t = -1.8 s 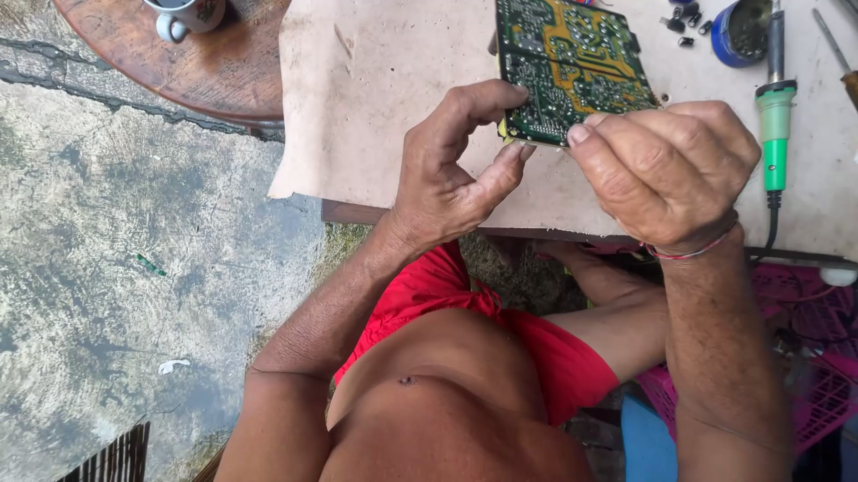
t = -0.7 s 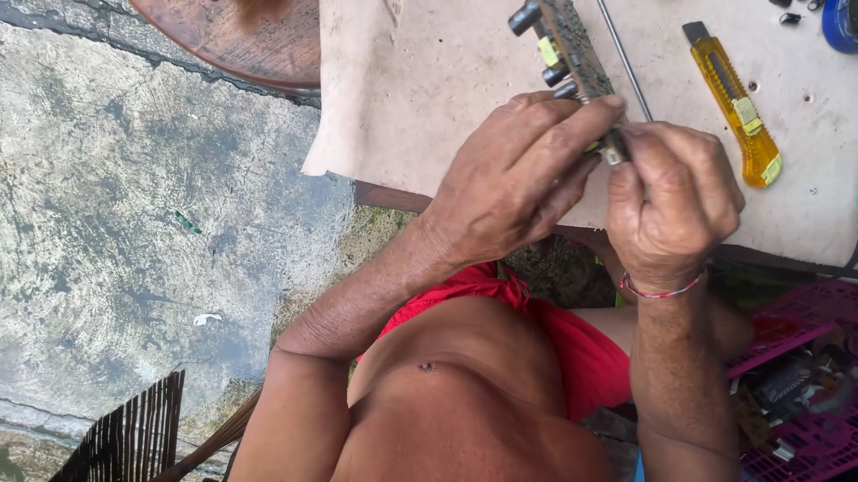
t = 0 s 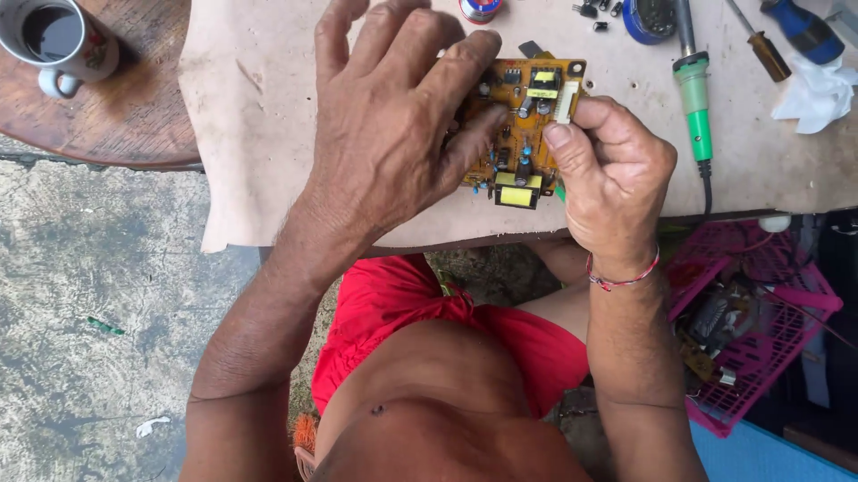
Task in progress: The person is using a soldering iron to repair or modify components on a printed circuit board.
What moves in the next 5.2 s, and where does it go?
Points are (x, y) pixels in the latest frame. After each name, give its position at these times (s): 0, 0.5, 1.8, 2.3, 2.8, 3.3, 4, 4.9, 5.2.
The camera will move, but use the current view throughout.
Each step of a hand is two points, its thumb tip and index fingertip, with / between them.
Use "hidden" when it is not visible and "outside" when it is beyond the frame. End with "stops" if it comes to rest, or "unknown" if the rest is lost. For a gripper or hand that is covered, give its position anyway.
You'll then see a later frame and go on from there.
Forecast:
green and yellow circuit board: (483, 123) (496, 112) (526, 134) (544, 134) (558, 139) (568, 140) (570, 142) (469, 108) (457, 118)
left hand: (509, 100)/(489, 44) (522, 85)/(502, 39) (519, 112)/(481, 103) (547, 127)/(505, 104) (586, 129)/(554, 96) (592, 131)/(565, 96) (602, 188)/(602, 94) (460, 203)/(452, 169) (441, 202)/(438, 176)
right hand: (555, 123)/(553, 116) (572, 100)/(565, 110) (575, 129)/(568, 110) (593, 150)/(600, 117) (610, 168)/(629, 145) (615, 164)/(637, 150) (624, 164)/(626, 155) (518, 175)/(503, 173) (492, 176)/(486, 178)

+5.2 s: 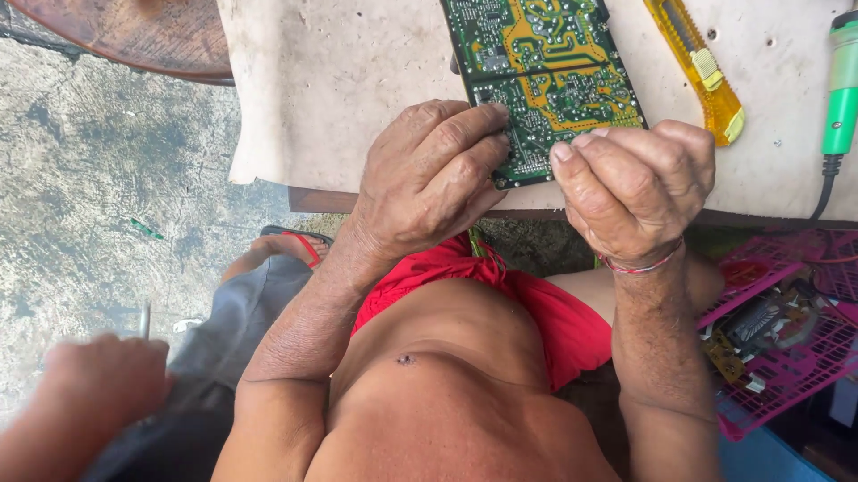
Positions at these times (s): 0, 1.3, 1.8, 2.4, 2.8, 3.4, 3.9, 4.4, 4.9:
green and yellow circuit board: (539, 72) outside (467, 38) (459, 53) (454, 68) (457, 58) (453, 64) stops
green-handled soldering iron: (847, 29) outside outside outside (628, 262) (563, 256) (523, 281) stops
left hand: (500, 179)/(502, 144) (465, 122)/(443, 62) (432, 153)/(430, 123) (436, 171)/(409, 129) (400, 148)/(405, 123) (438, 173)/(424, 118) (416, 174)/(398, 112) (421, 190)/(413, 122) (417, 185)/(408, 121)
right hand: (566, 152)/(559, 153) (820, 147)/(847, 121) outside outside (656, 316)/(631, 292) (574, 329)/(595, 306) (553, 342)/(560, 319) (546, 344)/(554, 321) (551, 342)/(558, 314)

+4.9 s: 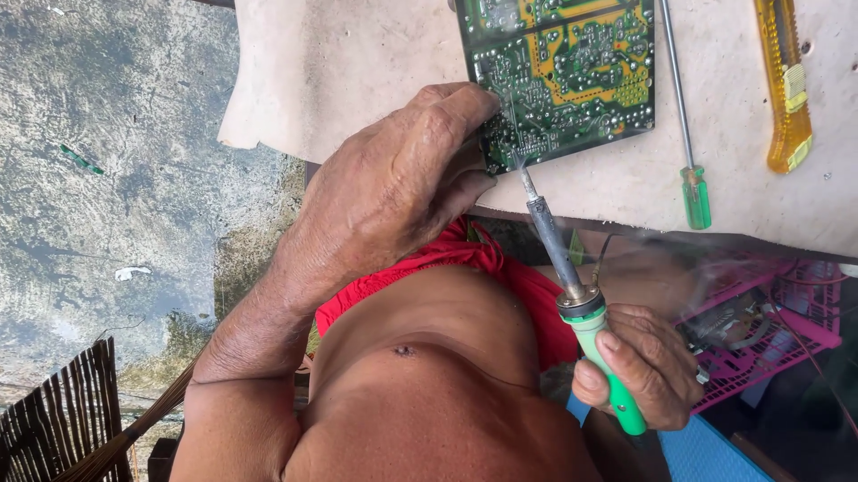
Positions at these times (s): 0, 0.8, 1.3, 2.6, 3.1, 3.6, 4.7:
green-handled soldering iron: (582, 307) (608, 280) (605, 288) (579, 301) (574, 298) (575, 297) (584, 310)
right hand: (590, 365)/(604, 338) (651, 337)/(652, 303) (636, 347)/(643, 311) (584, 352)/(586, 337) (581, 342)/(573, 334) (582, 344)/(576, 331) (591, 365)/(597, 346)

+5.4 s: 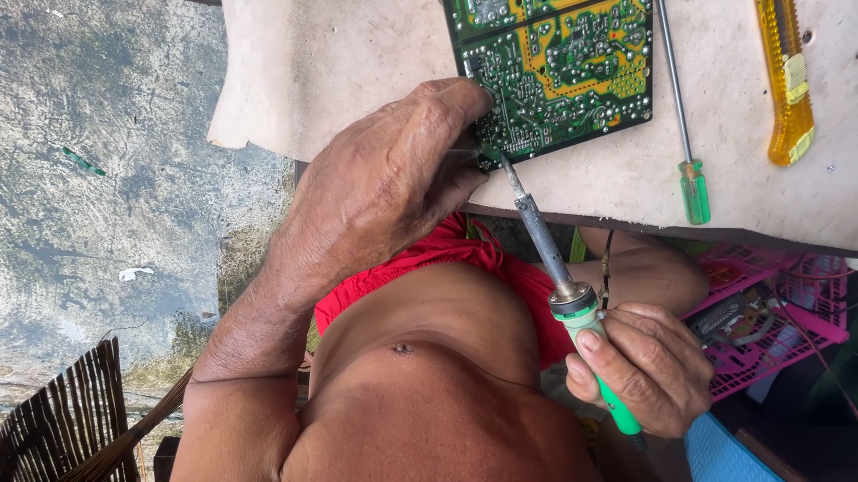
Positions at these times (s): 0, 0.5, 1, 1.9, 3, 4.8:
green and yellow circuit board: (552, 35) (555, 36) (808, 29) outside outside (545, 29)
green-handled soldering iron: (574, 303) (643, 326) (723, 357) (782, 353) (655, 315) (591, 304)
left hand: (464, 179)/(480, 110) (490, 160)/(511, 125) outside outside (506, 84)/(552, 57) (378, 2)/(346, 8)
right hand: (578, 358)/(585, 338) (644, 380)/(666, 367) (714, 409)/(754, 406) (758, 430)/(808, 407) (663, 395)/(687, 353) (605, 365)/(613, 337)

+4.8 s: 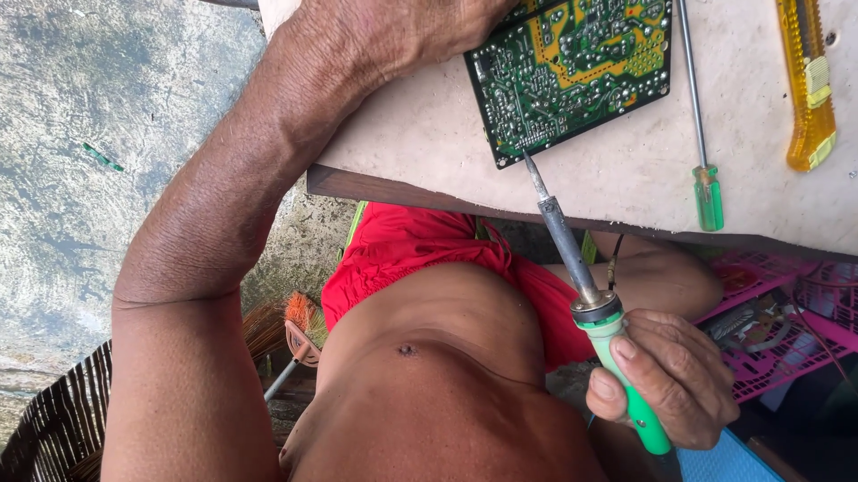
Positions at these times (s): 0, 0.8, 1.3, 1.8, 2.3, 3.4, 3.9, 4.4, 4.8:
green and yellow circuit board: (556, 33) (553, 38) (544, 37) (530, 37) (508, 35) (510, 24) stops
green-handled soldering iron: (597, 312) (589, 308) (595, 301) (621, 306) (624, 307) (630, 296) (634, 296) (637, 296) (650, 290)
left hand: (389, 7)/(357, 12) (367, 17)/(342, 25) unknown
right hand: (609, 373)/(617, 345) (601, 369)/(610, 341) (605, 361)/(616, 331) (623, 367)/(645, 341) (624, 367)/(643, 336) (630, 351)/(643, 326) (634, 352)/(645, 325) (638, 353)/(648, 324) (663, 351)/(680, 314)

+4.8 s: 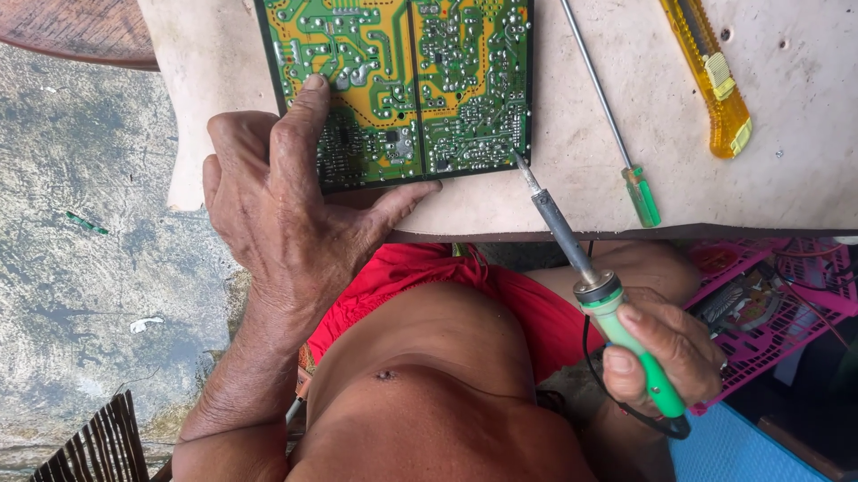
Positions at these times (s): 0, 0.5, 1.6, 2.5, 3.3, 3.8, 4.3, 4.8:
green-handled soldering iron: (598, 292) (613, 272) (609, 275) (619, 260) (613, 265) (616, 268) (608, 290) (596, 292)
right hand: (618, 351)/(629, 312) (651, 323)/(650, 284) (643, 324)/(643, 284) (662, 309)/(658, 267) (651, 314)/(654, 277) (652, 315)/(655, 280) (621, 350)/(638, 314) (607, 350)/(619, 317)

